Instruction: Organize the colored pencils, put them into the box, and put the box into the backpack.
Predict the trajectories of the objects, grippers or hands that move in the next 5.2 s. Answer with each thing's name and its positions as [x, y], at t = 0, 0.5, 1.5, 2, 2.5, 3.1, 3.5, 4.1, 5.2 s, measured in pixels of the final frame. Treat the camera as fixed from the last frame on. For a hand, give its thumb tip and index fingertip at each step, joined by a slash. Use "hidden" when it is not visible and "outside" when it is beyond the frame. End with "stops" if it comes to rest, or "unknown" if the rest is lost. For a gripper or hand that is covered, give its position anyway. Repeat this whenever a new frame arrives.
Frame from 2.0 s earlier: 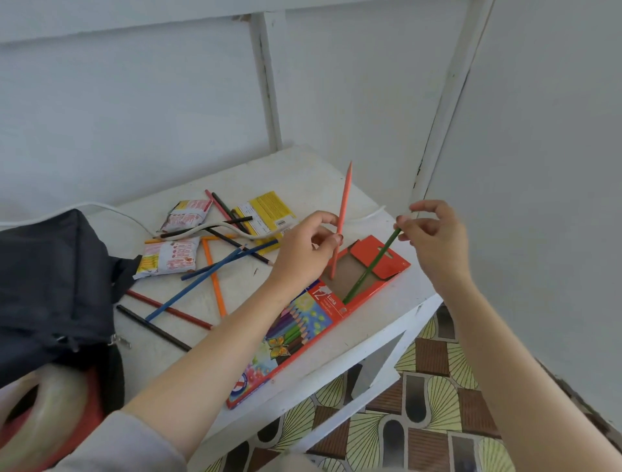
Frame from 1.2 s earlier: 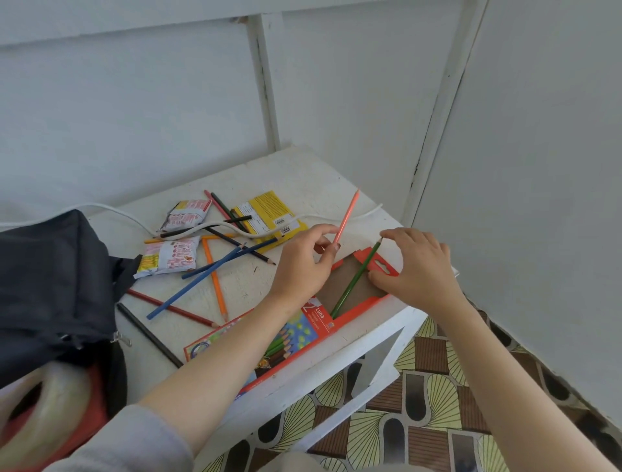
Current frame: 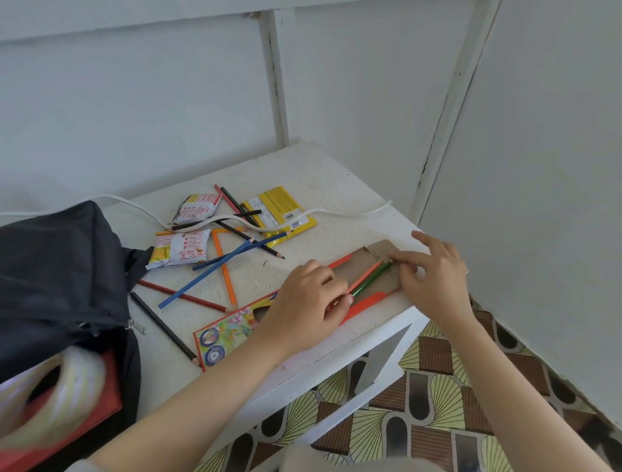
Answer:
salmon-orange pencil: [342, 293] [343, 301] [347, 304] [349, 306] [349, 306] [349, 306] [349, 306] hidden hidden
green pencil: [358, 289] [370, 295] hidden hidden hidden hidden hidden hidden hidden
light blue pencil: [204, 274] [204, 274] [215, 243] [286, 211] [351, 237] [356, 264] [343, 289] [345, 300] hidden
dark purple pencil: [250, 239] [250, 239] [260, 234] [363, 235] [368, 267] [360, 279] [353, 289] [348, 305] hidden
dark red pencil: [185, 297] [185, 297] [185, 297] [185, 297] [185, 297] [185, 297] [185, 297] [185, 297] [189, 277]
orange pencil: [225, 271] [225, 271] [225, 271] [225, 271] [225, 271] [225, 271] [225, 271] [225, 271] [232, 249]
left hand: [350, 293]/[337, 297] [350, 299]/[354, 292] [211, 258]/[211, 256] [292, 226]/[293, 219] [356, 251]/[356, 243] [352, 271]/[358, 250] [346, 289]/[334, 296] [339, 291]/[325, 310] [203, 274]/[211, 267]
right hand: [404, 264]/[390, 256] [396, 278]/[372, 271] [292, 239]/[297, 243] [411, 192]/[411, 191] [404, 224]/[405, 223] [397, 260]/[397, 244] [399, 264]/[395, 256] [389, 282]/[372, 280] [254, 251]/[274, 258]

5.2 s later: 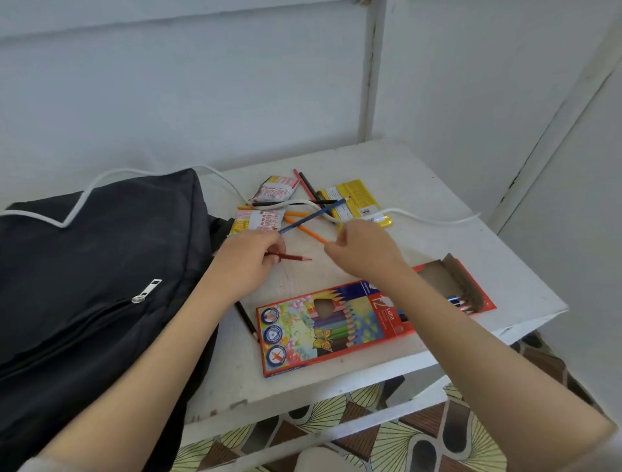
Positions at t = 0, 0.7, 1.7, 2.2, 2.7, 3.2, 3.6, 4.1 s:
dark red pencil: [269, 253] [423, 211] [449, 259] [431, 294] hidden hidden hidden hidden
orange pencil: [313, 235] [470, 266] [424, 294] [426, 299] [399, 307] stops
dark brown pencil: [241, 309] [241, 309] [241, 309] [241, 309] [241, 309] [235, 311] [239, 290] [238, 282]
dark blue pencil: [313, 215] [313, 215] [313, 215] [313, 215] [313, 215] [313, 215] [305, 225] [309, 214]
left hand: [277, 252]/[285, 248] [412, 200]/[412, 192] [438, 258]/[455, 240] [418, 298]/[417, 299] [316, 266]/[335, 276] [234, 320]/[248, 310] [240, 272]/[241, 281] [241, 280]/[246, 278]
right hand: [329, 240]/[348, 251] [519, 232]/[529, 228] [474, 284]/[483, 265] [474, 291]/[459, 277] [411, 264]/[397, 251] [340, 216]/[326, 194] [346, 207]/[336, 197] [346, 204]/[350, 206]

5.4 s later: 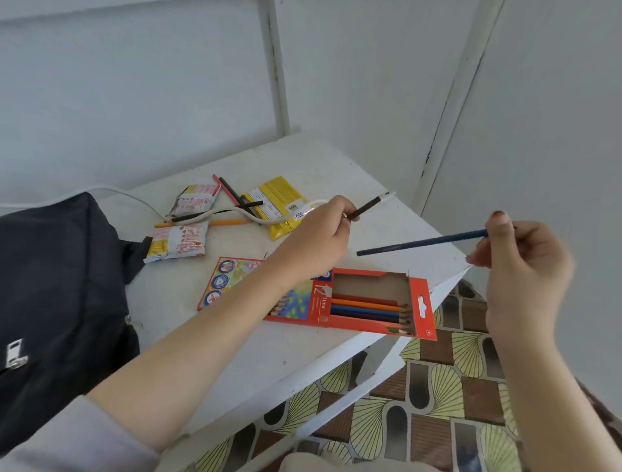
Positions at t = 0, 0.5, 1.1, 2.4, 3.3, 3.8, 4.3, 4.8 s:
red colored-pencil box: [316, 297] [320, 297] [289, 300] [291, 301] [284, 300] stops
dark brown pencil: [348, 218] [303, 261] [273, 253] [334, 214] [322, 269] [319, 270] [319, 270] hidden
dark blue pencil: [428, 242] [407, 267] [384, 248] [341, 253] [322, 272] stops
yellow pencil: [202, 224] [202, 224] [202, 224] [202, 224] [202, 224] [194, 222] [240, 212] [313, 200]
black pencil: [217, 211] [217, 211] [217, 211] [217, 211] [217, 211] [217, 211] [260, 166] [391, 215]
left hand: [347, 214]/[359, 214] [333, 302]/[324, 266] [293, 245]/[291, 249] [336, 217]/[331, 181] [302, 247]/[305, 247] [223, 225]/[243, 212] [242, 212]/[254, 206] [311, 172]/[316, 156]
right hand: [504, 209]/[492, 228] [481, 260]/[462, 279] [445, 224]/[434, 241] [373, 233]/[373, 209] [344, 229]/[340, 241] [257, 191]/[248, 197] [292, 174]/[289, 175] [354, 236]/[347, 250]

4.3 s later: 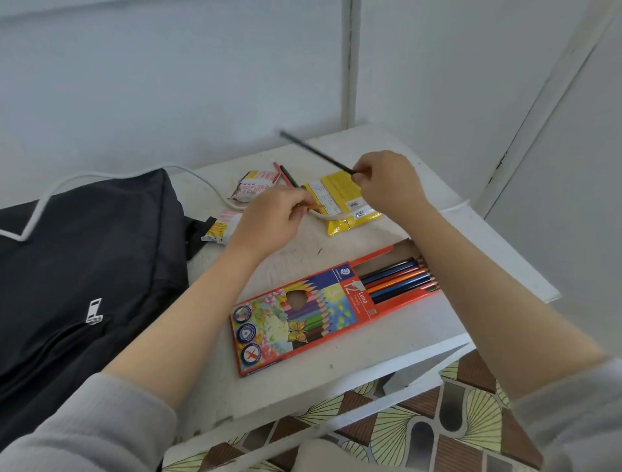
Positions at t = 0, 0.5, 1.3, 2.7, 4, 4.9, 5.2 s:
yellow pencil: [299, 203] [385, 201] [398, 248] [379, 262] [372, 264] stops
black pencil: [326, 158] [472, 229] [436, 243] [387, 273] hidden hidden hidden
pinkish-red pencil: [290, 183] [290, 183] [290, 183] [290, 183] [301, 194] [301, 178] [340, 140]
dark green pencil: [296, 185] [296, 185] [296, 185] [296, 185] [308, 195] [416, 189] [453, 233]
left hand: [303, 204]/[316, 199] [388, 171]/[397, 154] [373, 249]/[396, 226] [378, 270]/[371, 272] [293, 193]/[304, 184] [303, 179]/[305, 178] [340, 120]/[344, 115]
right hand: [359, 170]/[355, 171] [422, 245]/[411, 259] [410, 245]/[433, 243] [400, 268]/[406, 235] [309, 199]/[321, 202] [465, 153]/[460, 156] [507, 192]/[517, 187]

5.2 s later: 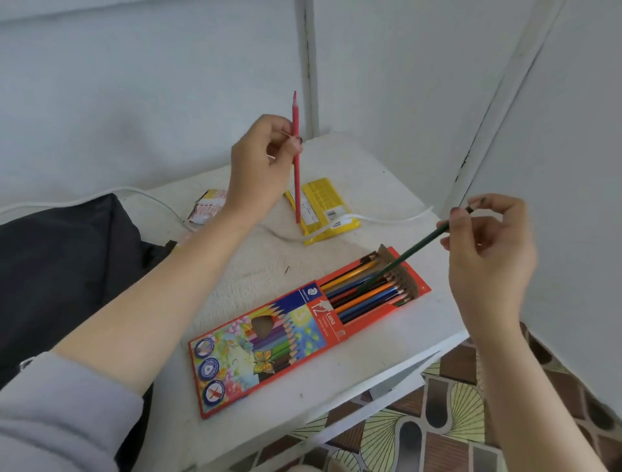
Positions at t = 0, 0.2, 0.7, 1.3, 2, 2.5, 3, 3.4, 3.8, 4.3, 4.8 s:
red colored-pencil box: [303, 325] [303, 325] [303, 325] [304, 323] [304, 324] [300, 327] [292, 330] [295, 315] stops
pinkish-red pencil: [296, 158] [356, 216] [366, 240] [361, 264] [361, 275] [353, 285] [350, 289] [353, 285] [357, 282] [353, 280] [354, 286]
dark green pencil: [413, 250] [422, 259] [393, 278] [389, 283] [372, 309] [359, 320] [349, 333] stops
left hand: [294, 138]/[297, 133] [357, 195]/[362, 190] [366, 239]/[376, 207] [369, 272]/[368, 249] [363, 306]/[356, 264] [363, 315]/[353, 267] [363, 339]/[338, 265] [355, 332]/[351, 268] [356, 331]/[355, 267] [356, 331]/[350, 273] [359, 329]/[344, 275]
right hand: [462, 206]/[471, 200] [462, 214]/[473, 206] [423, 233]/[433, 226] [404, 264]/[428, 226] [399, 288]/[393, 263] [393, 277]/[393, 247] [407, 295]/[402, 255] [396, 310]/[390, 271] [393, 307]/[377, 282] [383, 312]/[375, 293] [373, 326]/[375, 274]

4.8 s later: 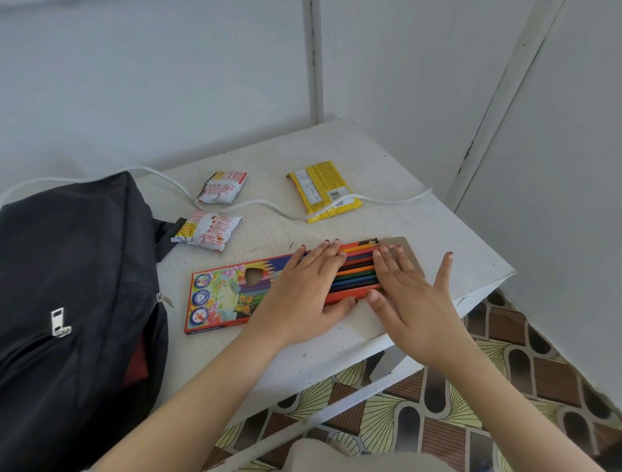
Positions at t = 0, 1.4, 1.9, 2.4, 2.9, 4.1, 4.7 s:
red colored-pencil box: [299, 284] [301, 281] [302, 281] [292, 283] [280, 287] [268, 297] [262, 269]
left hand: [358, 295]/[345, 248] [313, 314]/[297, 242] [311, 314]/[305, 248] [311, 312]/[306, 248] [311, 312]/[305, 248] [286, 330]/[283, 268] [227, 275]/[225, 232]
right hand: [370, 289]/[374, 246] [401, 259]/[376, 247] [383, 289]/[360, 255] [355, 293]/[334, 259] [328, 299]/[315, 246] [307, 321]/[293, 241] [309, 305]/[290, 263]

